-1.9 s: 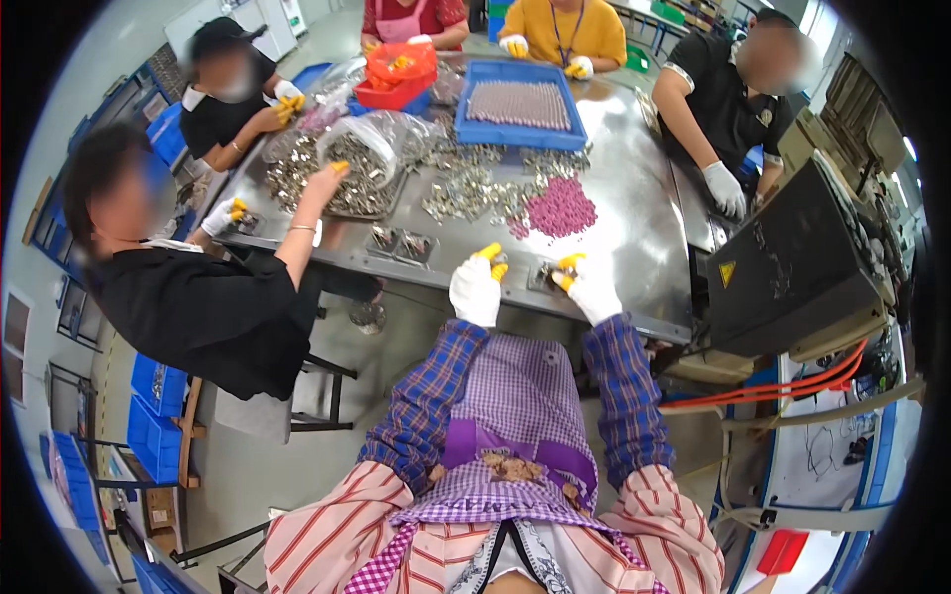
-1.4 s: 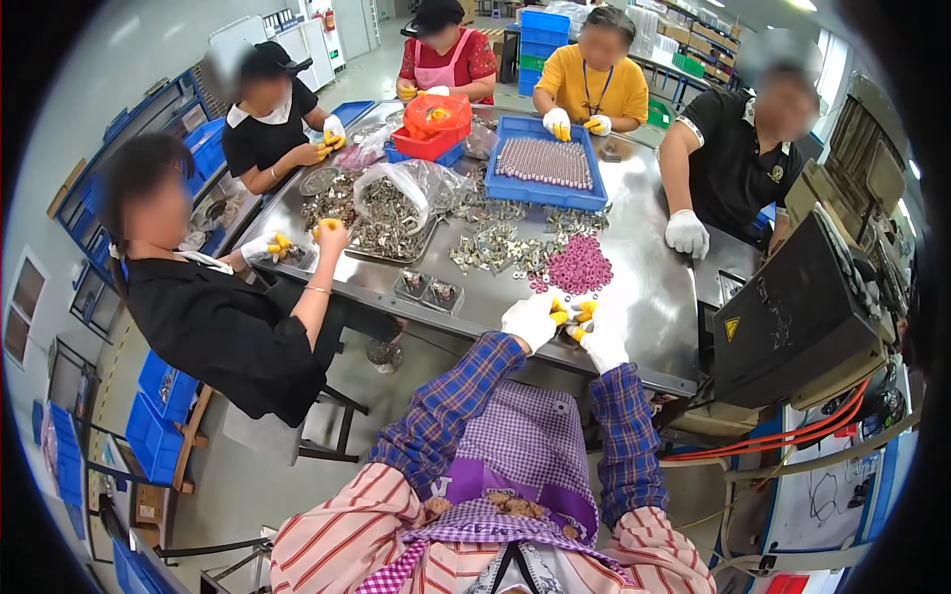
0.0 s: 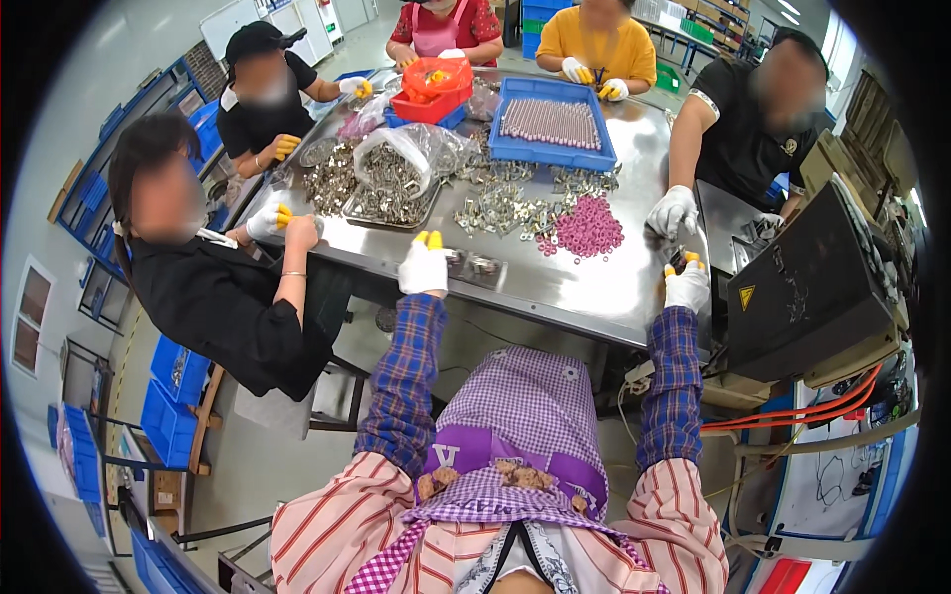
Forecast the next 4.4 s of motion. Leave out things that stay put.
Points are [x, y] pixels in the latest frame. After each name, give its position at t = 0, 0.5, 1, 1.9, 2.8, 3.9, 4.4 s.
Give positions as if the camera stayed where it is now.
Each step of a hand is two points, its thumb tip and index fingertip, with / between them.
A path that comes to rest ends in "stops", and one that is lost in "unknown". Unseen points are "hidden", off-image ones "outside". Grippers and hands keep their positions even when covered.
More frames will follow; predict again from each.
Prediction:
square metal assembly jig: [483, 270] [587, 295] [587, 295] [587, 298] [596, 295] [673, 252] [673, 255]
square metal assembly jig: [453, 263] [574, 293] stops
left hand: [435, 239]/[423, 237] [476, 236]/[466, 230] [491, 256]/[488, 251] [572, 276]/[568, 263] [542, 260]/[544, 246] [517, 253]/[511, 245] [575, 277]/[577, 267]
right hand: [670, 267]/[687, 262] [675, 265]/[692, 258] [612, 266]/[620, 258] [593, 299]/[593, 284] [603, 312]/[612, 284] [669, 261]/[685, 256] [669, 262]/[685, 255]

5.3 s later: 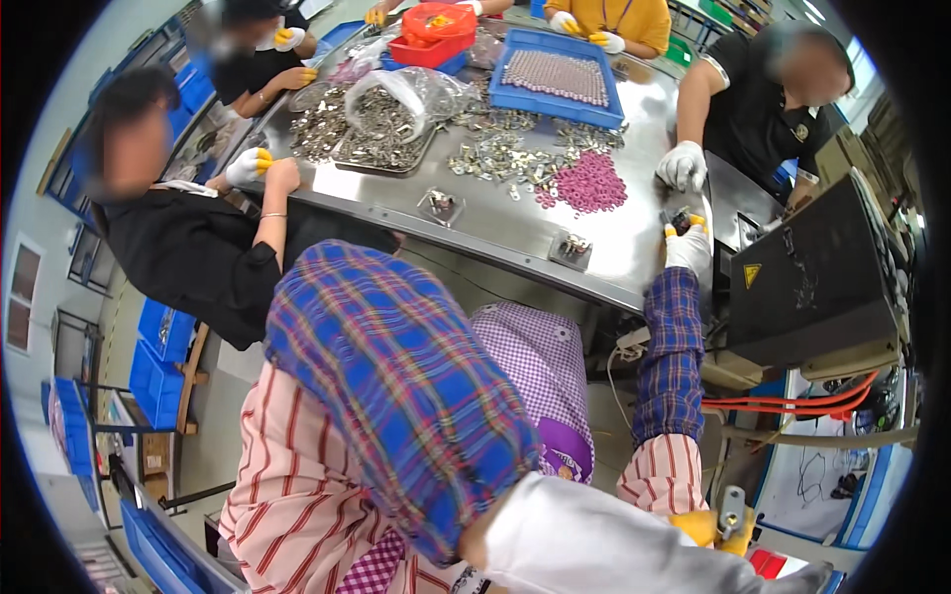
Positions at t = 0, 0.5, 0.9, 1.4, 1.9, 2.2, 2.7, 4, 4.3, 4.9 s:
square metal assembly jig: [571, 249] [571, 249] [571, 249] [571, 249] [573, 249] [578, 247] [580, 260] [679, 222] hidden hidden
small flat metal tab: [731, 512] [704, 574] [661, 451] [588, 310] [532, 224] hidden hidden hidden hidden hidden
left hand: [540, 558]/[573, 550] [497, 559]/[523, 560] [580, 342]/[601, 322] [536, 237]/[533, 227] [535, 233]/[531, 226] [566, 227]/[560, 225] [573, 236]/[567, 224] [511, 188]/[504, 180] [502, 209]/[494, 208] [509, 218]/[501, 207]
right hand: [672, 228]/[688, 224] [674, 226]/[692, 221] [670, 220]/[691, 213] [614, 231]/[625, 229] [589, 254]/[591, 244] [586, 253]/[587, 241] [578, 258]/[586, 240] [672, 227]/[692, 225] [668, 228]/[688, 218] [608, 218]/[613, 210]

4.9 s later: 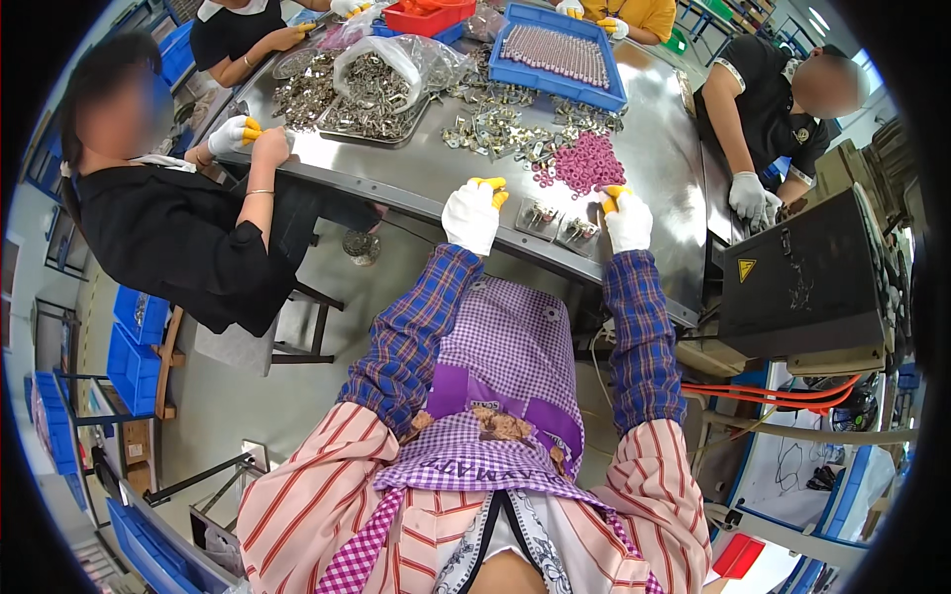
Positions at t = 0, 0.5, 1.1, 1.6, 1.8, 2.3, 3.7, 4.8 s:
square metal assembly jig: [578, 233] [578, 233] [587, 233] [587, 242] [607, 233] [677, 212] hidden hidden
left hand: [505, 195]/[497, 184] [501, 192]/[499, 180] [578, 211]/[571, 204] [582, 217]/[575, 205] [541, 205]/[539, 188] [512, 166]/[507, 153] [464, 292]/[460, 288] [498, 250]/[495, 239]
right hand: [604, 201]/[610, 194] [609, 213]/[615, 203] [586, 236]/[590, 222] [585, 251]/[593, 226] [613, 254]/[624, 229] [669, 224]/[685, 215] [598, 324]/[611, 313] [616, 251]/[622, 240]

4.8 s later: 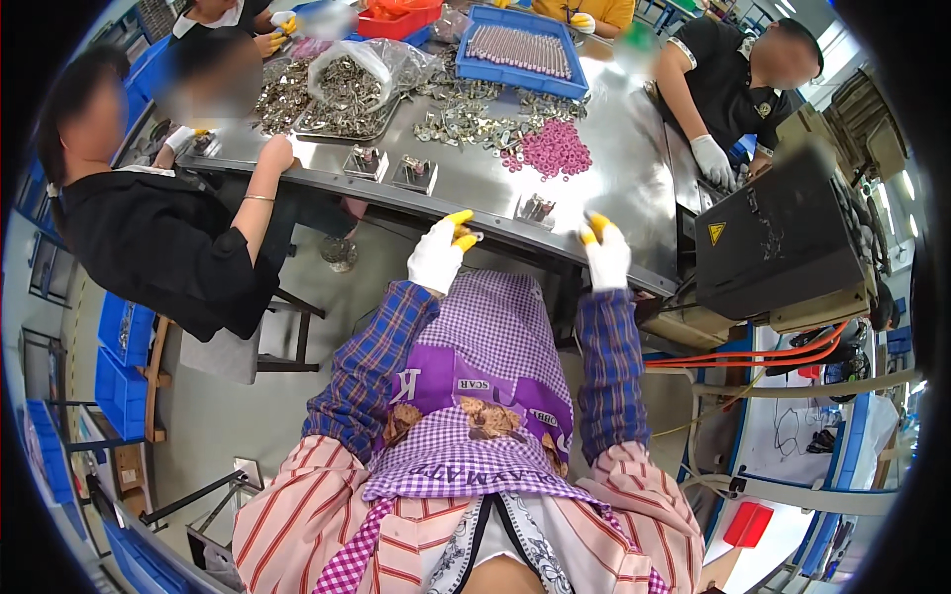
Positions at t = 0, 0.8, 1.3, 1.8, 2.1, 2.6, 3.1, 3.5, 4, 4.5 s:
square metal assembly jig: [536, 209] [536, 210] [543, 206] [550, 211] [545, 216] [634, 198] [642, 190] [640, 186] hidden hidden
square metal assembly jig: [416, 174] [416, 174] [416, 174] [416, 174] [416, 174] [416, 174] [416, 174] [432, 179] [563, 222] [563, 222]
square metal assembly jig: [366, 162] [366, 162] [366, 162] [366, 162] [366, 162] [366, 162] [366, 162] [395, 169] [527, 207] [527, 207]
square metal assembly jig: hidden hidden hidden hidden hidden hidden [338, 160] [362, 162] [494, 192] [494, 192]
small flat metal tab: [474, 235] [493, 200] hidden hidden hidden hidden hidden hidden hidden hidden
left hand: [473, 236]/[469, 227] [495, 205]/[488, 195] [533, 194]/[524, 189] [536, 202]/[526, 197] [535, 203]/[527, 191] [356, 150]/[340, 141] [332, 162]/[317, 158] [341, 152]/[328, 154] [447, 150]/[430, 141] [462, 144]/[446, 120]
right hand: [588, 229]/[593, 219] [555, 211]/[557, 202] [548, 217]/[549, 199] [543, 225]/[547, 208] [536, 233]/[545, 207] [623, 210]/[640, 198] [637, 198]/[653, 189] [635, 197]/[652, 188] [646, 194]/[667, 193] [581, 185]/[582, 179]

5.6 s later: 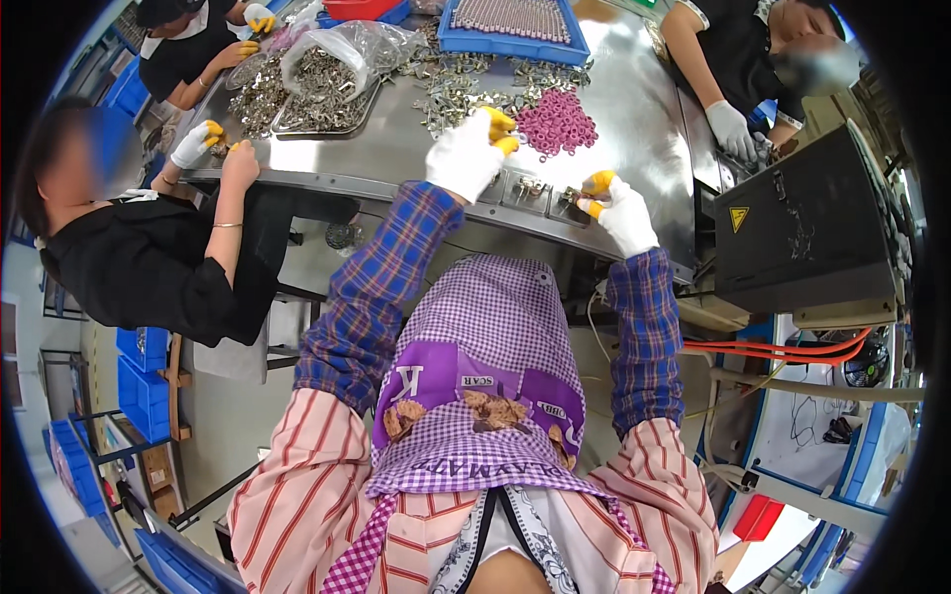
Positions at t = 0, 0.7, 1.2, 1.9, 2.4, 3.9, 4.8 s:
square metal assembly jig: [572, 205] [575, 201] [576, 214] [667, 156] hidden hidden hidden
square metal assembly jig: [526, 192] [526, 192] [526, 192] [526, 192] [526, 192] [544, 205] [655, 161]
left hand: [505, 145]/[498, 136] [562, 182]/[557, 168] [569, 188]/[560, 165] [452, 121]/[456, 111] [444, 161]/[443, 152] [529, 177]/[525, 163] [473, 133]/[470, 122]
right hand: [586, 207]/[586, 196] [577, 208]/[580, 197] [572, 218]/[581, 192] [651, 166]/[668, 167] [626, 156]/[645, 148] [541, 213]/[549, 186] [653, 165]/[669, 164]

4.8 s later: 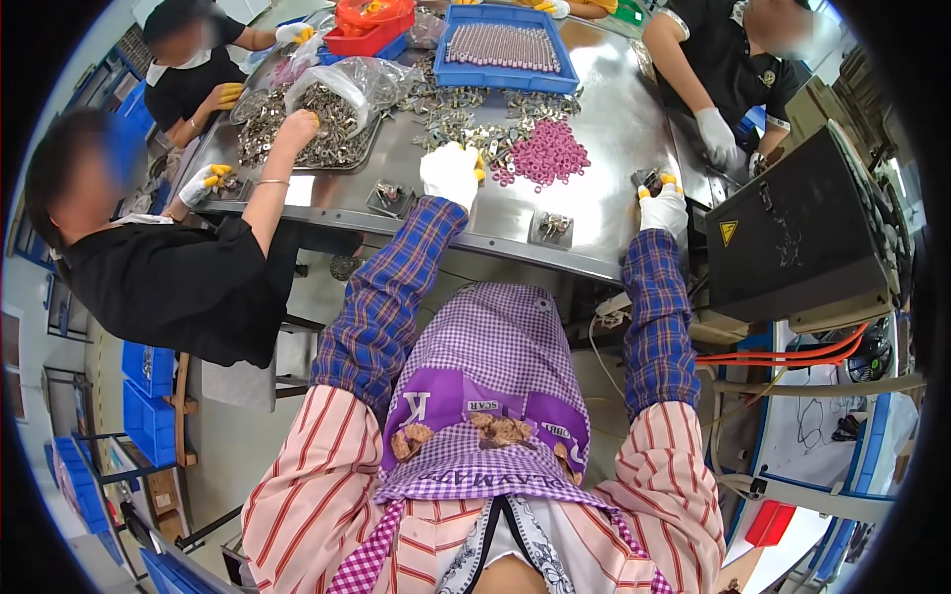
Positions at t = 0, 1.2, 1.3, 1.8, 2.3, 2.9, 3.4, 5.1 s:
square metal assembly jig: [551, 229] [551, 229] [551, 229] [551, 229] [557, 230] [563, 229] [574, 235] [657, 174]
left hand: [472, 165]/[469, 155] [501, 217]/[493, 205] [502, 218]/[494, 206] [496, 218]/[491, 206] [539, 215]/[533, 205] [548, 222]/[539, 213] [548, 218]/[546, 210] [433, 166]/[425, 159]
right hand: [646, 186]/[662, 184] [627, 181]/[642, 177] [603, 179]/[612, 174] [587, 211]/[591, 199] [576, 231]/[576, 218] [574, 232]/[575, 222] [555, 237]/[562, 218] [647, 188]/[665, 181]

